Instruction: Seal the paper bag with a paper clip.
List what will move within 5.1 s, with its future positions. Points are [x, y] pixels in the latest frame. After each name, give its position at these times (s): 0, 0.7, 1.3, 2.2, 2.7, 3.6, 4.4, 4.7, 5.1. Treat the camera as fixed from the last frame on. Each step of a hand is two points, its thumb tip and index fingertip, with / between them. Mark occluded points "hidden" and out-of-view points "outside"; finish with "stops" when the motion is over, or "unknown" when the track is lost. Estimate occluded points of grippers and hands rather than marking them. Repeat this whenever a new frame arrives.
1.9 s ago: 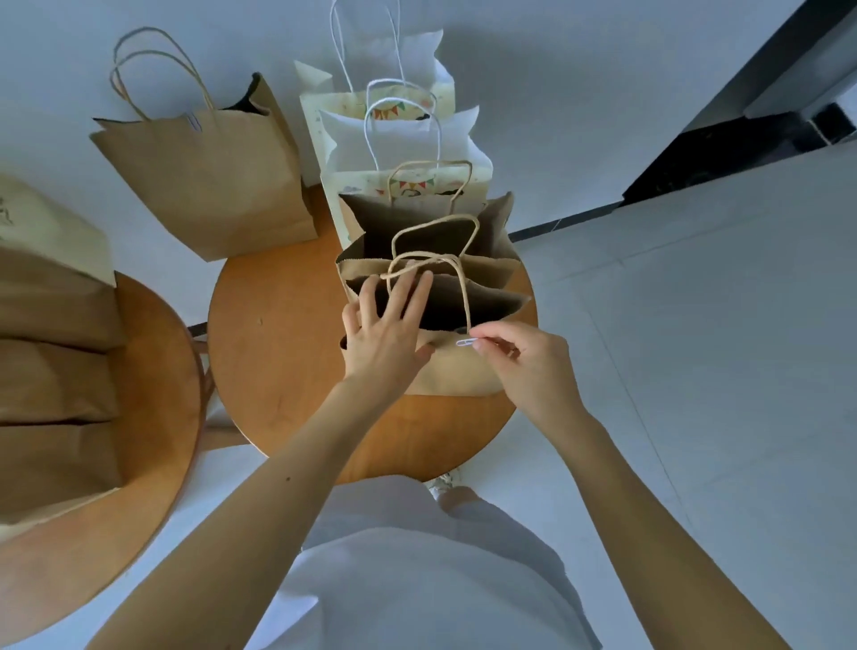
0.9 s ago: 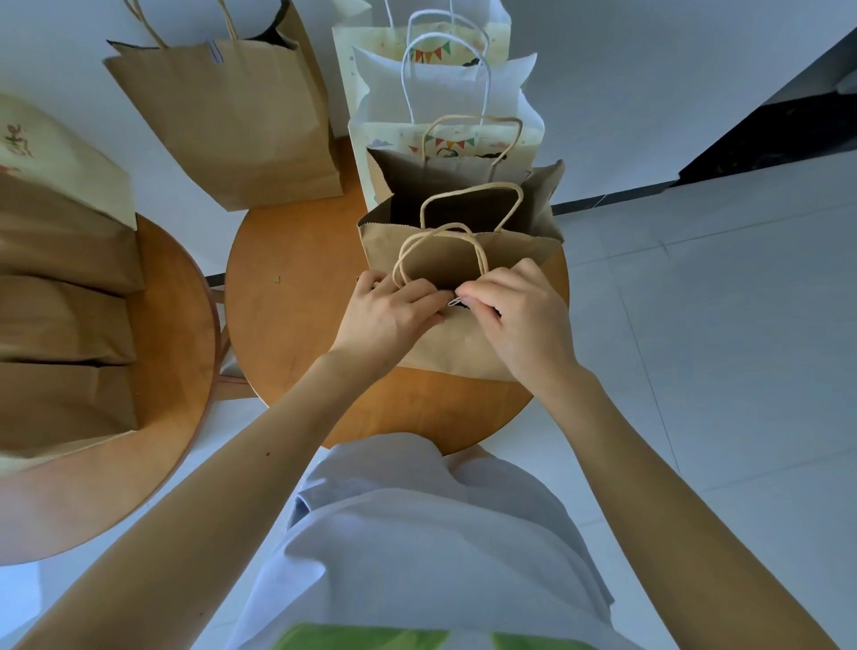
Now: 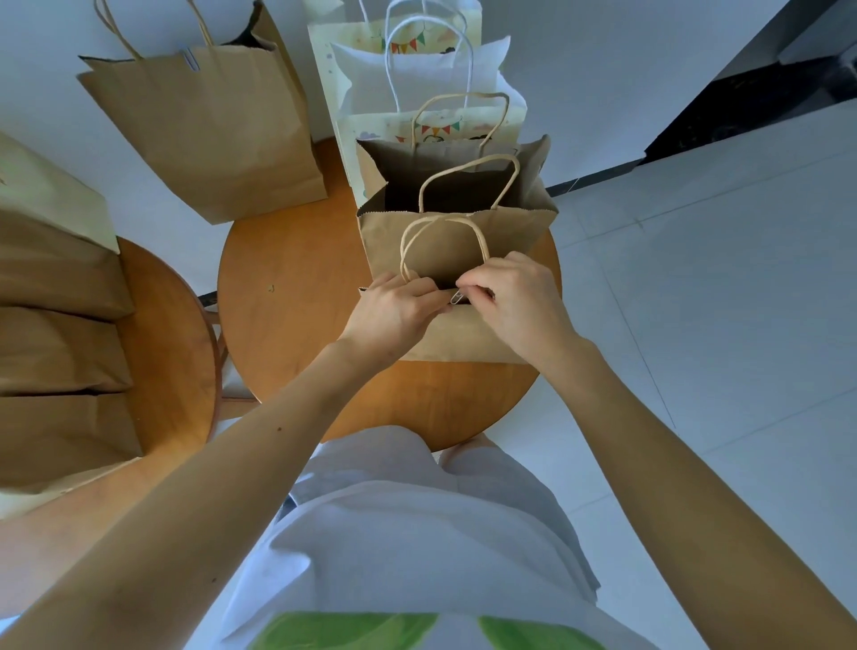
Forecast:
white paper clip: [457, 296] [458, 291] [460, 293] [463, 285] [466, 285] [465, 279] [453, 284] stops
left hand: [441, 296]/[444, 295] [443, 291]/[446, 290] [443, 289]/[446, 285] [446, 281]/[448, 284] [451, 278]/[450, 285] [450, 284]/[450, 284] stops
right hand: [465, 285]/[460, 276] [465, 280]/[457, 274] [470, 277]/[463, 272] [471, 276]/[470, 269] [473, 275]/[473, 269] [476, 276]/[475, 267] [460, 269]/[459, 258] [463, 271]/[459, 265] [455, 275]/[451, 272]

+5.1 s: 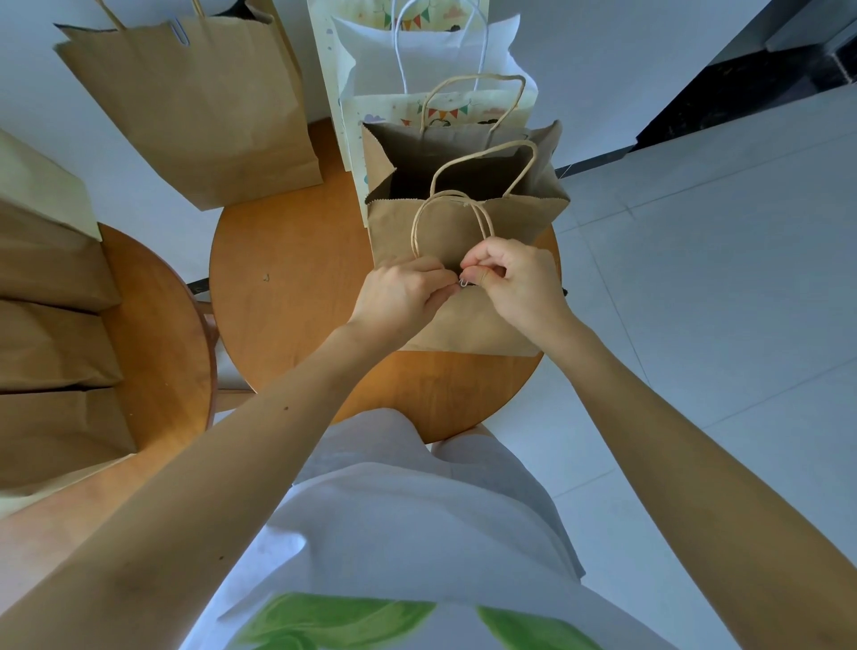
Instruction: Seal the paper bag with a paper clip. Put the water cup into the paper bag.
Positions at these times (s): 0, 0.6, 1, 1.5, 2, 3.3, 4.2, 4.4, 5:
brown paper bag: [466, 316] [463, 316] [470, 313] [472, 320] [304, 333] [230, 203] stops
left hand: [457, 279]/[454, 281] [447, 277]/[450, 285] [419, 280]/[443, 271] [413, 293]/[414, 293] [175, 318]/[188, 310] [56, 130]/[20, 88] unknown
right hand: [465, 265]/[461, 262] [465, 278]/[468, 273] [535, 271]/[524, 266] [553, 310]/[563, 316] [370, 274]/[369, 263] [229, 84]/[226, 1] unknown

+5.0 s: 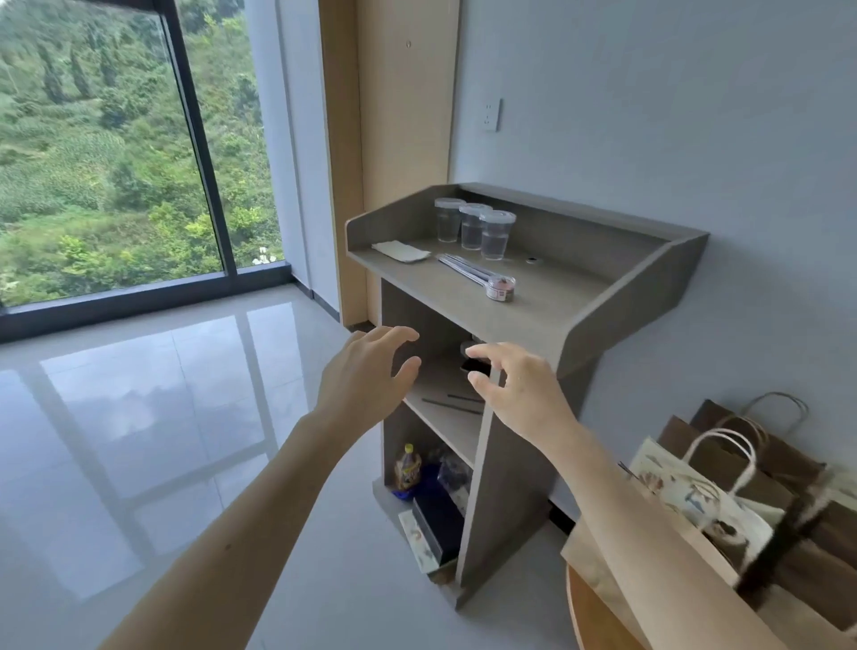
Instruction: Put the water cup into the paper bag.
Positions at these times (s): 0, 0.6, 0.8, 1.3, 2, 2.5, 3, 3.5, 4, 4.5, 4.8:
lidded plastic water cup: [495, 235] [495, 235] [495, 235] [494, 232] [497, 230] [465, 247] [490, 348] outside hidden hidden hidden
left hand: [417, 352]/[417, 326] [406, 241]/[412, 230] [418, 229]/[427, 221] [448, 217]/[456, 210] [448, 219]/[456, 215] [423, 237]/[433, 233] [451, 317]/[468, 313] [764, 594]/[800, 604] unknown
right hand: [471, 370]/[462, 347] [442, 257]/[442, 248] [447, 243]/[448, 235] [475, 224]/[489, 206] [476, 216]/[487, 206] [443, 228]/[455, 215] [461, 322]/[484, 306] outside unknown

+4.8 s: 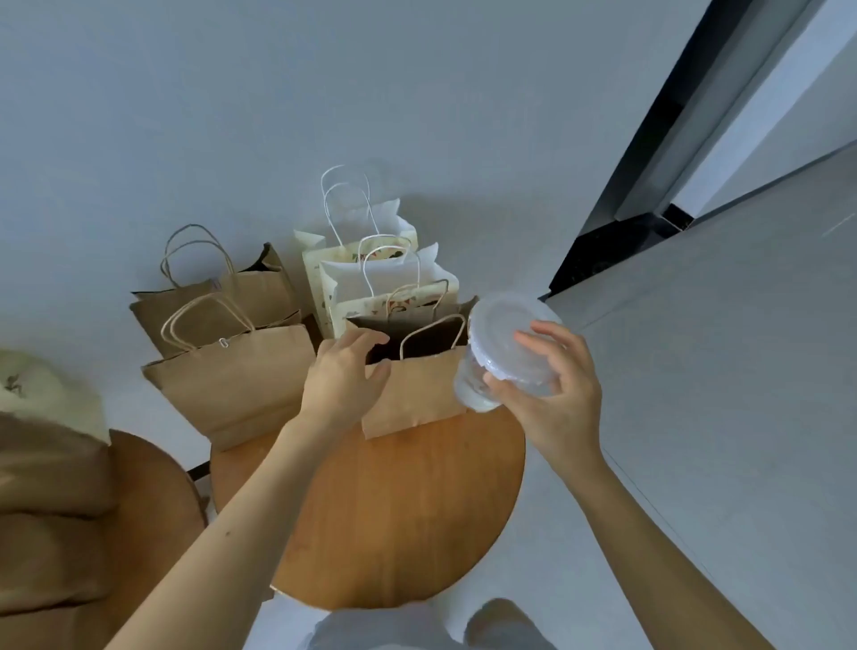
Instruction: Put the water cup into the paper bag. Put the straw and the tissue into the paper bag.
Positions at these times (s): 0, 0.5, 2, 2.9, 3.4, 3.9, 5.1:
lidded plastic water cup: [501, 351] [488, 240] [410, 375] [446, 339] hidden hidden hidden
brown paper bag: [412, 375] [422, 366] [436, 361] [432, 367] [411, 338] stops
left hand: [384, 356]/[385, 334] [417, 355]/[390, 296] [426, 371]/[381, 301] [408, 338]/[394, 302] [213, 533]/[140, 492] unknown
right hand: [484, 377]/[512, 333] [483, 262]/[494, 229] [428, 384]/[414, 370] [471, 325]/[462, 309] [297, 464]/[267, 442] unknown

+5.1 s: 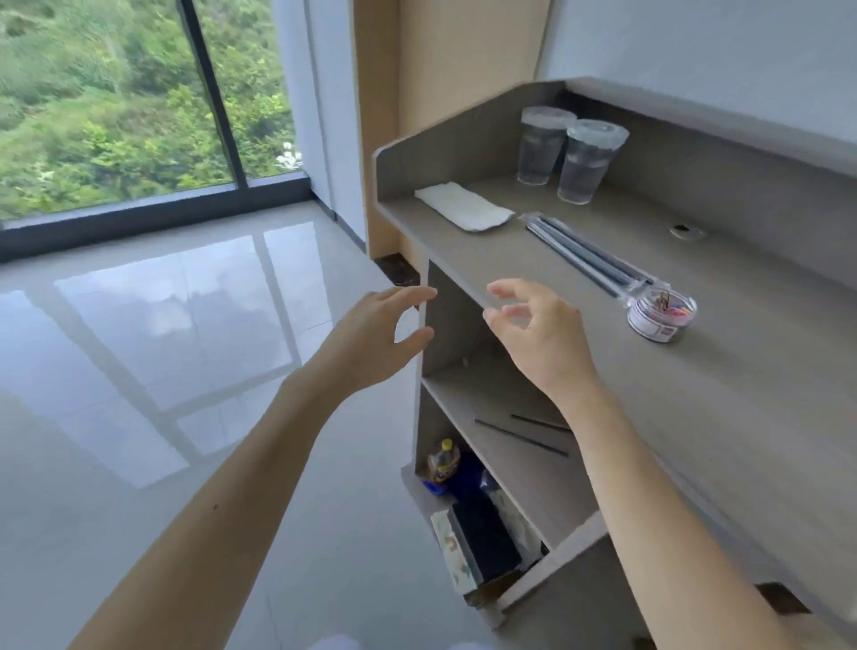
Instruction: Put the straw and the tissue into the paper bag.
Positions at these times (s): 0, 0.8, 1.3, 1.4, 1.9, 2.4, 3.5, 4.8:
wrapped black straw: [576, 263] [576, 263] [541, 245] [545, 244] [507, 332] outside hidden hidden
white tissue: [463, 206] [463, 206] [465, 211] [466, 210] [528, 263] outside hidden hidden
left hand: [431, 323]/[436, 283] [489, 230]/[498, 220] [489, 212]/[487, 220] [489, 210]/[485, 219] [546, 260]/[552, 270] outside unknown
right hand: [487, 307]/[485, 283] [532, 230]/[541, 224] [540, 229]/[542, 236] [539, 228]/[539, 236] [560, 291]/[551, 282] outside unknown

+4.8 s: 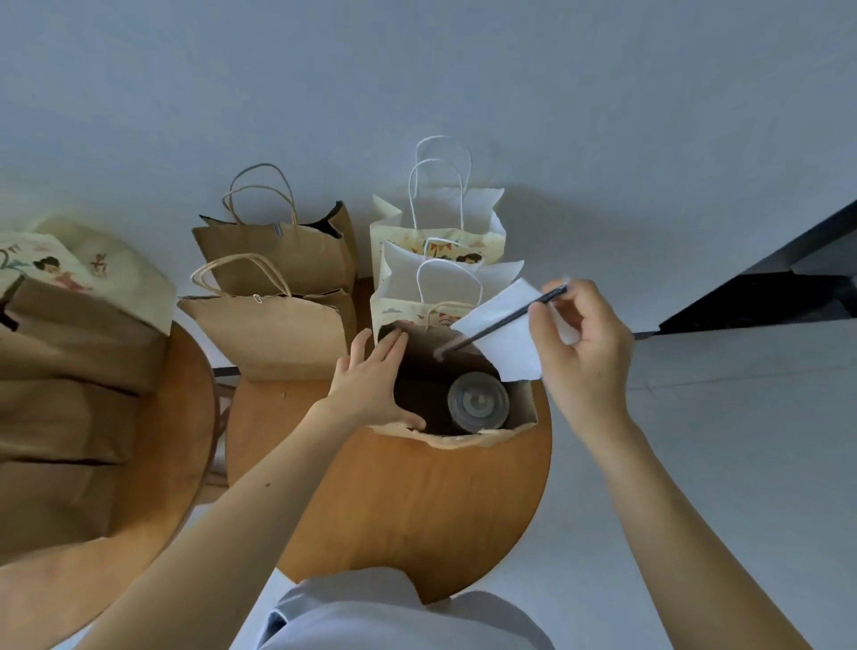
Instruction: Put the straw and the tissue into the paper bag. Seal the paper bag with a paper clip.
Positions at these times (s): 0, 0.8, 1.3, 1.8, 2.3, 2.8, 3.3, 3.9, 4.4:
left hand: [425, 415]/[405, 328] [399, 362]/[382, 320] outside unknown
right hand: [541, 302]/[537, 300] [459, 356]/[450, 339] [9, 578]/outside outside unknown

